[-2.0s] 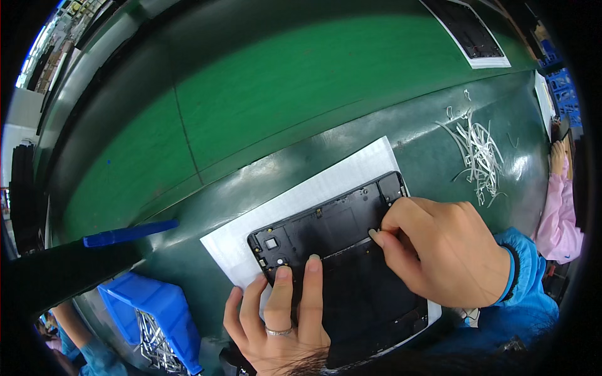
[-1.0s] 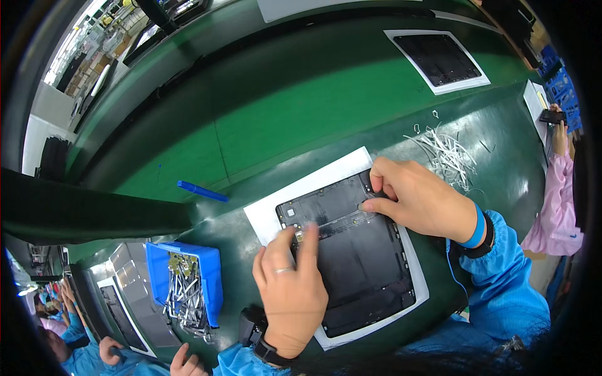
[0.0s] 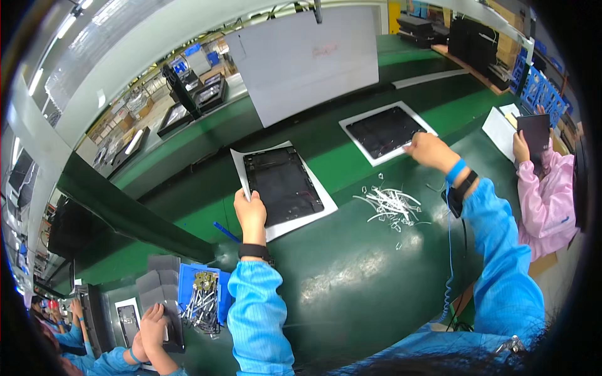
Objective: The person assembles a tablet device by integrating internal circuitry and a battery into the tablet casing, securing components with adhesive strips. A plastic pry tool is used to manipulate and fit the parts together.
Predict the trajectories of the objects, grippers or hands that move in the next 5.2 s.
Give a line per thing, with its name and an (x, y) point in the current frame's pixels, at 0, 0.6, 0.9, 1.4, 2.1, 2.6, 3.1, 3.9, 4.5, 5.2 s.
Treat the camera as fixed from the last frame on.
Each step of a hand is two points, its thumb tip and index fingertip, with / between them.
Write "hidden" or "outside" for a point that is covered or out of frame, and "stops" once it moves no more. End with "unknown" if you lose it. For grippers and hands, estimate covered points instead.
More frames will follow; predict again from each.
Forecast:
black tablet casing: (282, 184) (205, 205) stops
black tablet casing: (386, 131) (379, 132) (362, 127) (308, 208) (311, 277) (319, 283) stops
white protective sheet: (283, 191) (207, 214) stops
white protective sheet: (388, 133) (380, 135) (370, 138) (325, 179) (321, 277) (316, 277) stops
blue pen-shaped tool: (226, 231) (226, 231) (226, 231) (226, 231) (226, 231) (249, 230) (284, 263) (236, 223) (227, 229) (227, 229)
flex cable with yellow end: hidden hidden hidden hidden hidden hidden hidden hidden (205, 276) (166, 266)
left hand: (255, 194)/(244, 190) (308, 214)/(294, 200) (321, 220)/(309, 202) (216, 211)/(232, 199) (299, 292)/(295, 277) (310, 307)/(286, 275) (295, 301)/(286, 274) (237, 290)/(233, 287) (204, 274)/(199, 276) (170, 274)/(160, 267)
right hand: (401, 149)/(413, 151) (420, 126)/(422, 126) (399, 115)/(399, 121) (386, 151)/(374, 145) (296, 216)/(292, 196) (250, 236)/(258, 232) (283, 278)/(282, 275) (236, 233)/(245, 226) (260, 267)/(257, 246) (307, 282)/(298, 272)

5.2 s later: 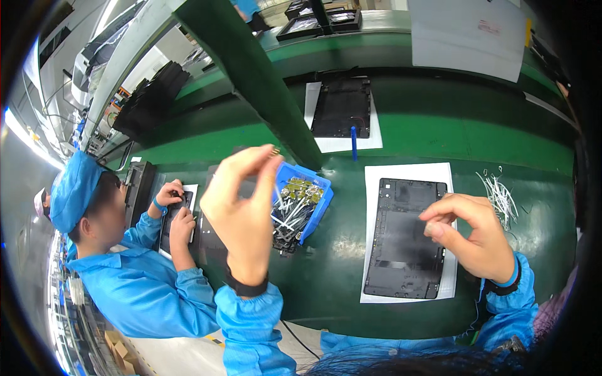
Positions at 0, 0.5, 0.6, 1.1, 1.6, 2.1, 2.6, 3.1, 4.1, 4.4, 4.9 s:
flex cable with yellow end: (277, 152) (435, 199) (436, 199) (435, 200) (433, 199) (417, 187) (434, 201) (439, 207) (425, 200) (410, 200) (393, 206)
white adhesive backing strip: hidden hidden hidden hidden (437, 198) (479, 175) (493, 182) hidden hidden hidden hidden
left hand: (277, 164)/(270, 151) (425, 206)/(440, 187) (427, 206)/(441, 187) (429, 208)/(436, 188) (431, 210)/(435, 186) (418, 189)/(416, 174) (415, 189)/(411, 178) (433, 210)/(432, 196) (406, 202)/(415, 196) (387, 201)/(396, 183) (362, 232)/(377, 203)
right hand: (430, 232)/(425, 218) (438, 207)/(435, 195) (441, 205)/(438, 196) (442, 202)/(441, 196) (440, 204)/(441, 200) (486, 194)/(484, 196) (499, 189)/(507, 189) (450, 219)/(455, 214) (456, 184)/(452, 174) (413, 200)/(415, 210) (400, 204)/(408, 212)

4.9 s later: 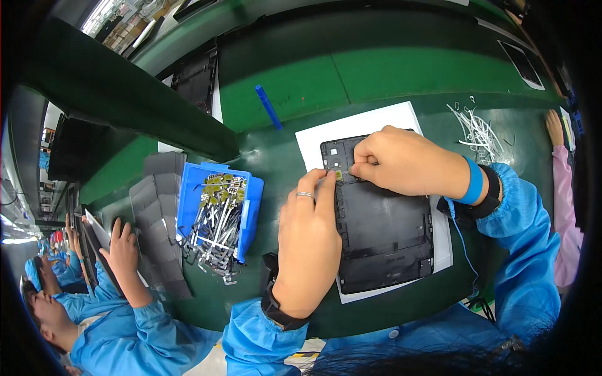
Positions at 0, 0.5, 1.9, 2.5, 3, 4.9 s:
flex cable with yellow end: (352, 173) (365, 170) (367, 184) (364, 186) (368, 178) (365, 198)
left hand: (321, 216)/(330, 176) (325, 213)/(337, 178) (333, 229)/(332, 190) (325, 232)/(329, 194) (340, 207)/(339, 168) (401, 247)/(389, 217)
right hand: (361, 169)/(374, 175) (385, 168)/(396, 172) (405, 178)/(417, 176) (403, 179)/(417, 177) (407, 181)/(409, 175) (412, 183)/(412, 173)

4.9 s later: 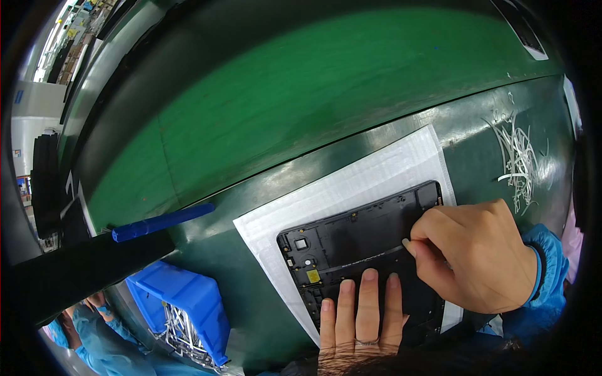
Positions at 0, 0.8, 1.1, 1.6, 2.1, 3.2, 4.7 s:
black tablet casing: (367, 273) (367, 273) (367, 273) (367, 273) (367, 273) (365, 250) (255, 58)
black tablet casing: (520, 26) (520, 26) (520, 26) (520, 26) (520, 26) (520, 26) (472, 13)
white protective sheet: (356, 249) (356, 249) (356, 249) (356, 249) (356, 249) (364, 235) (253, 57)
white protective sheet: (522, 30) (522, 30) (522, 30) (522, 30) (522, 30) (522, 30) (472, 17)
flex cable with yellow end: (360, 261) (358, 261) (358, 256) (361, 258) (364, 263) (363, 245) hidden
left hand: (406, 307)/(392, 278) (416, 302)/(392, 271) (415, 297)/(386, 265) (406, 298)/(389, 262) (411, 302)/(409, 261) (330, 311)/(304, 310) (415, 217)/(403, 162)
right hand: (426, 247)/(428, 240) (426, 248)/(426, 240) (426, 246)/(428, 238) (423, 249)/(432, 243) (430, 237)/(451, 240) (428, 244)/(458, 226) (517, 44)/(524, 51)

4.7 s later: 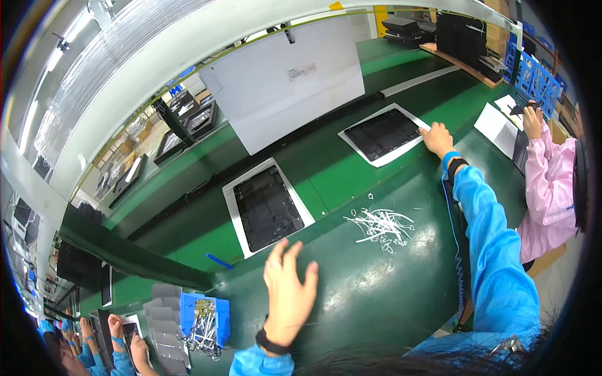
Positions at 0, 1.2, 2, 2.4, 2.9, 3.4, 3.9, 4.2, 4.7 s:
black tablet casing: (382, 133) (311, 204) (323, 288) (303, 307) stops
white protective sheet: (384, 135) (356, 190) (318, 275) (304, 302) stops
blue pen-shaped tool: (220, 261) (220, 261) (220, 261) (220, 261) (232, 270) (253, 275) (275, 307) (306, 355) (219, 264)
left hand: (311, 267)/(296, 244) (292, 271)/(306, 264) (299, 321)/(302, 303) (308, 351)/(290, 333) (301, 327)/(272, 298) (302, 326)/(273, 296) (300, 327)/(271, 297) (301, 326)/(273, 297) (306, 325)/(274, 294)
right hand: (417, 132)/(429, 130) (399, 190)/(390, 170) (330, 216)/(325, 209) (279, 259)/(280, 234) (232, 271)/(242, 264) (256, 278)/(260, 270) (278, 307)/(276, 303) (311, 358)/(300, 354) (218, 266)/(224, 259)

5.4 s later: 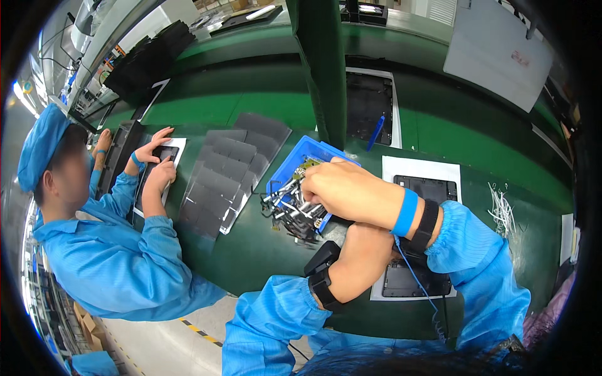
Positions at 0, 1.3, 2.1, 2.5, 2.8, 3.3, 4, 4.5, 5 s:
flex cable with yellow end: (303, 193) (469, 233) (450, 246) (452, 244) (453, 240) (459, 240) (456, 238) (458, 244) (449, 232)
small adhesive backing piece: hidden hidden hidden hidden hidden hidden hidden (458, 245) (474, 229)
left hand: (395, 254)/(386, 227) (433, 231)/(438, 238) (447, 239)/(462, 214) (440, 245)/(461, 218) (448, 246)/(458, 224) (448, 249)/(469, 221) (445, 246)/(459, 224) (447, 247)/(467, 226) (447, 235)/(451, 222)
right hand: (318, 197)/(318, 196) (483, 236)/(489, 230) (460, 240)/(461, 230) (459, 243)/(460, 233) (459, 244)/(460, 238) (463, 243)/(463, 236) (461, 246)/(459, 240) (461, 246)/(461, 244) (480, 239)/(478, 236)

